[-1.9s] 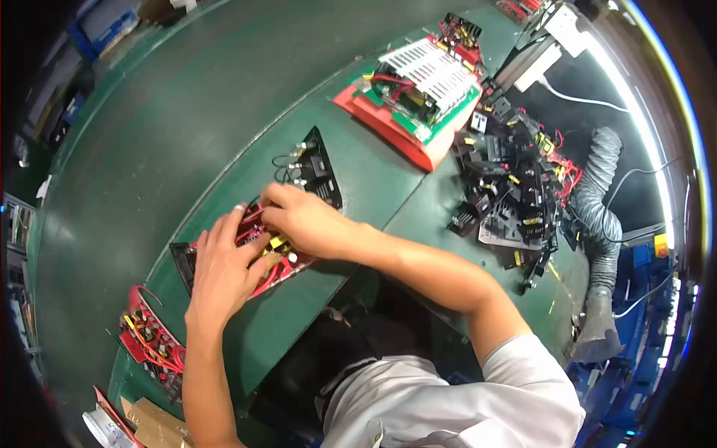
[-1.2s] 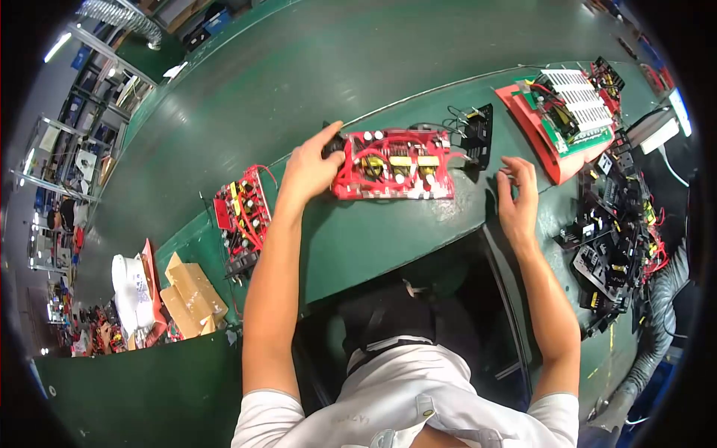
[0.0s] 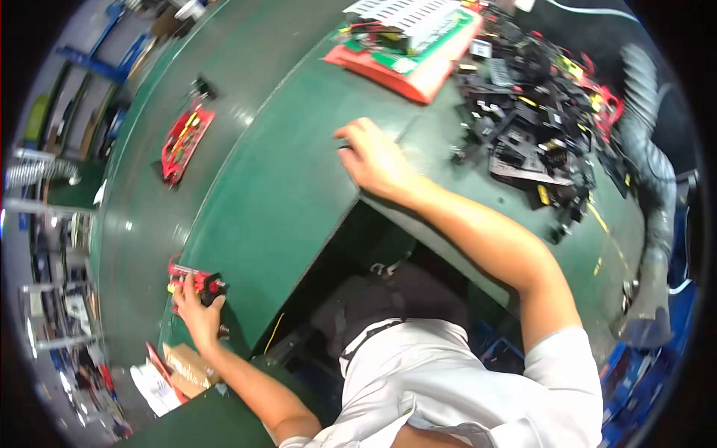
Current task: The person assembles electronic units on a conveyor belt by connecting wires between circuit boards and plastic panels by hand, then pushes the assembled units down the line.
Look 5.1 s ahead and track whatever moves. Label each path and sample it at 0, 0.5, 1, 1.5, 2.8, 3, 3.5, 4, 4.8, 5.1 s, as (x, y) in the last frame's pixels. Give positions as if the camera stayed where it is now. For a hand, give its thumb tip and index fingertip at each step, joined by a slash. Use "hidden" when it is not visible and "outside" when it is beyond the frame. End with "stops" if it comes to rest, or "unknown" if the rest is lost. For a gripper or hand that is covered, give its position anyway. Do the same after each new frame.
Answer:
red circuit board: (193, 282) (176, 274) (300, 142) (308, 174) (275, 204) stops
black plastic socket panel: hidden hidden hidden hidden (443, 109) (336, 181) (305, 131) (304, 109) (331, 103) (329, 103)
left hand: (218, 301)/(188, 274) (205, 288)/(173, 268) (275, 204)/(305, 195) (266, 224)/(296, 204) (226, 198)/(218, 169) (274, 157)/(300, 135) (276, 105)/(275, 80) (253, 86)/(270, 80) (299, 126)/(300, 118) (297, 131)/(299, 119)
right hand: (344, 154)/(341, 137) (344, 151)/(339, 135) (359, 103)/(376, 84) (339, 136)/(341, 123) (458, 89)/(441, 78) (360, 189)/(341, 185) (304, 148)/(300, 126) (319, 99)/(299, 104) (333, 97)/(322, 96) (330, 101)/(319, 94)

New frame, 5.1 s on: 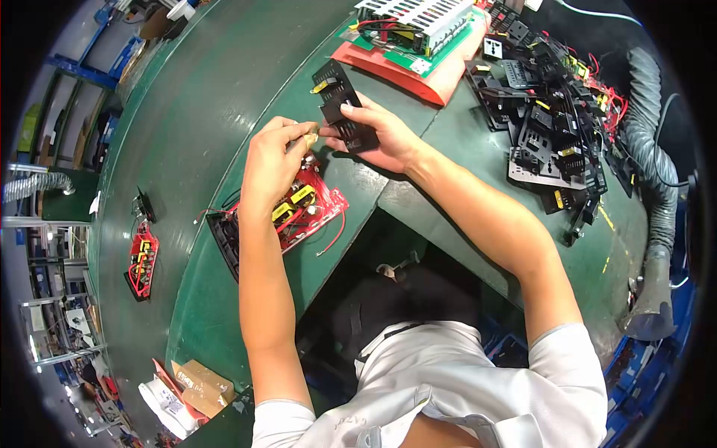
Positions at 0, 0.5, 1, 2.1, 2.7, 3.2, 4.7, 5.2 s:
black plastic socket panel: (343, 108) (335, 114) (326, 118) (327, 112) stops
left hand: (308, 138)/(310, 125) (305, 130)/(307, 117) (304, 130)/(305, 121) (268, 118)/(268, 112) (281, 122)/(286, 118) (299, 120)/(300, 113) (228, 205)/(232, 193) (218, 155)/(216, 143)
right hand: (345, 105)/(331, 97) (335, 116)/(322, 98) (323, 137)/(320, 95) (324, 131)/(324, 99) (328, 125)/(318, 101) (329, 123)/(317, 101) (329, 120)/(318, 105) (330, 118)/(320, 110)

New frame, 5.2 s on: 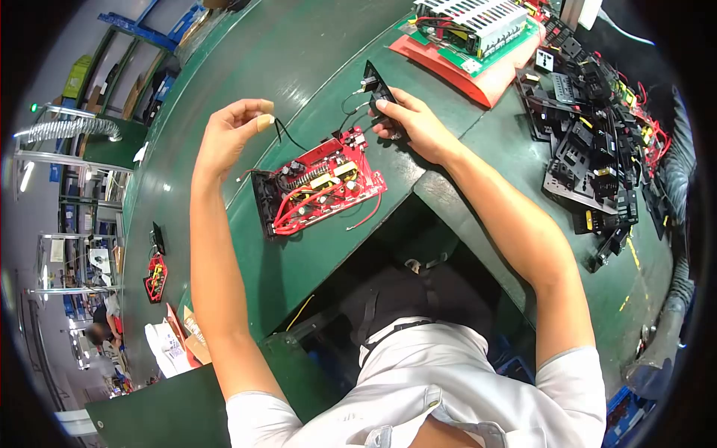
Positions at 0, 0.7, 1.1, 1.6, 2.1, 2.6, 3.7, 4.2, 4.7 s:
black plastic socket panel: (380, 95) (380, 96) (377, 110) (369, 102) (371, 101) (372, 100) (374, 110) (367, 104) (366, 107)
left hand: (270, 119)/(270, 109) (335, 124)/(336, 114) (350, 133)/(351, 123) (351, 132)/(351, 128) (314, 151)/(321, 134) (318, 107)/(320, 96) (341, 101)/(341, 94) (339, 103)/(338, 96) (340, 107)/(337, 101)
right hand: (379, 102)/(372, 94) (380, 99)/(372, 95) (373, 107)/(364, 108) (366, 115)/(362, 92) (368, 111)/(358, 109) (365, 117)/(369, 85) (364, 123)/(366, 80) (361, 126)/(362, 83) (360, 128)/(361, 89)

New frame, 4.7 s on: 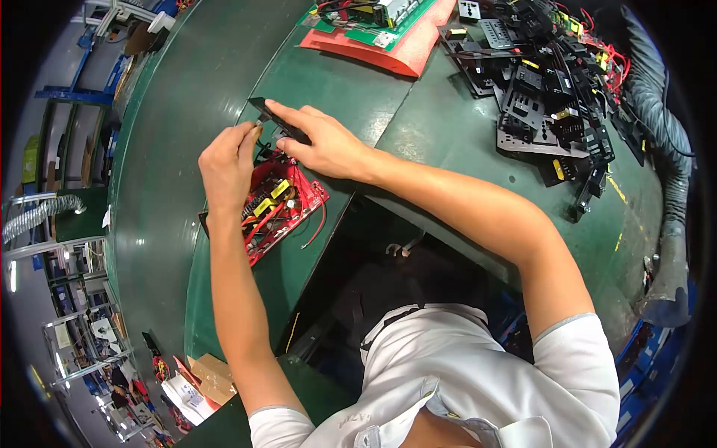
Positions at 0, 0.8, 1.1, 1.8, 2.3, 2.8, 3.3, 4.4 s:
red circuit board: (270, 207) (270, 207) (269, 218) (262, 221) (257, 225) (264, 216) stops
left hand: (254, 131)/(250, 125) (231, 168)/(229, 148) (267, 204)/(260, 190) (255, 189)/(249, 169) (269, 189)/(266, 163) (241, 174)/(243, 161) (252, 180)/(235, 124) (292, 160)/(293, 147)
right hand: (279, 146)/(271, 103) (291, 151)/(287, 96) (307, 138)/(284, 96) (324, 226)/(317, 213) (294, 200)/(298, 191) (315, 176)/(319, 172) (260, 158)/(268, 159) (298, 150)/(308, 158)

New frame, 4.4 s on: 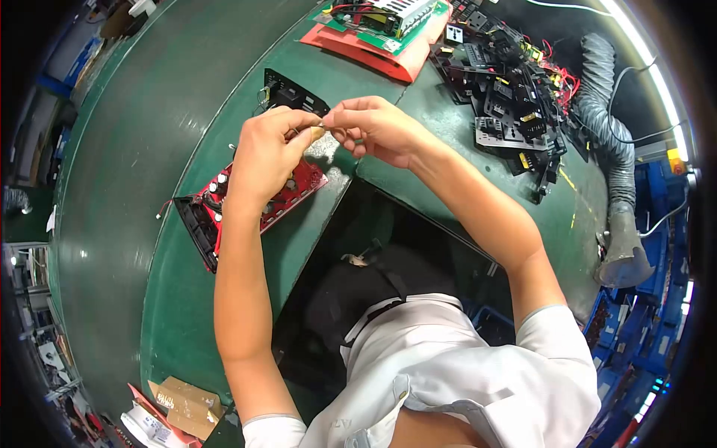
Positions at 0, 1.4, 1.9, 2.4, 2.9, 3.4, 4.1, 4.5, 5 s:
left hand: (313, 130)/(315, 118) (300, 133)/(298, 124) (298, 132)/(298, 122) (304, 130)/(300, 125) (303, 131)/(302, 122) (303, 131)/(301, 125) (305, 130)/(300, 123) (301, 130)/(299, 124) (291, 134)/(289, 112)
right hand: (325, 119)/(330, 129) (325, 112)/(316, 95) (324, 114)/(318, 95) (323, 116)/(315, 95) (320, 120)/(314, 98) (320, 121)/(312, 97) (319, 118)/(314, 95) (319, 120)/(311, 97) (323, 120)/(318, 98)

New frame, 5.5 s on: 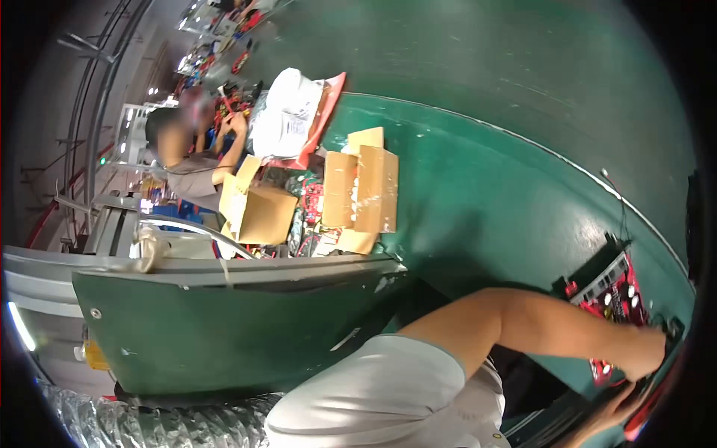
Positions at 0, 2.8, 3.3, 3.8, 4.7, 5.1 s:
black plastic socket panel: (671, 336) hidden hidden hidden (655, 367) hidden

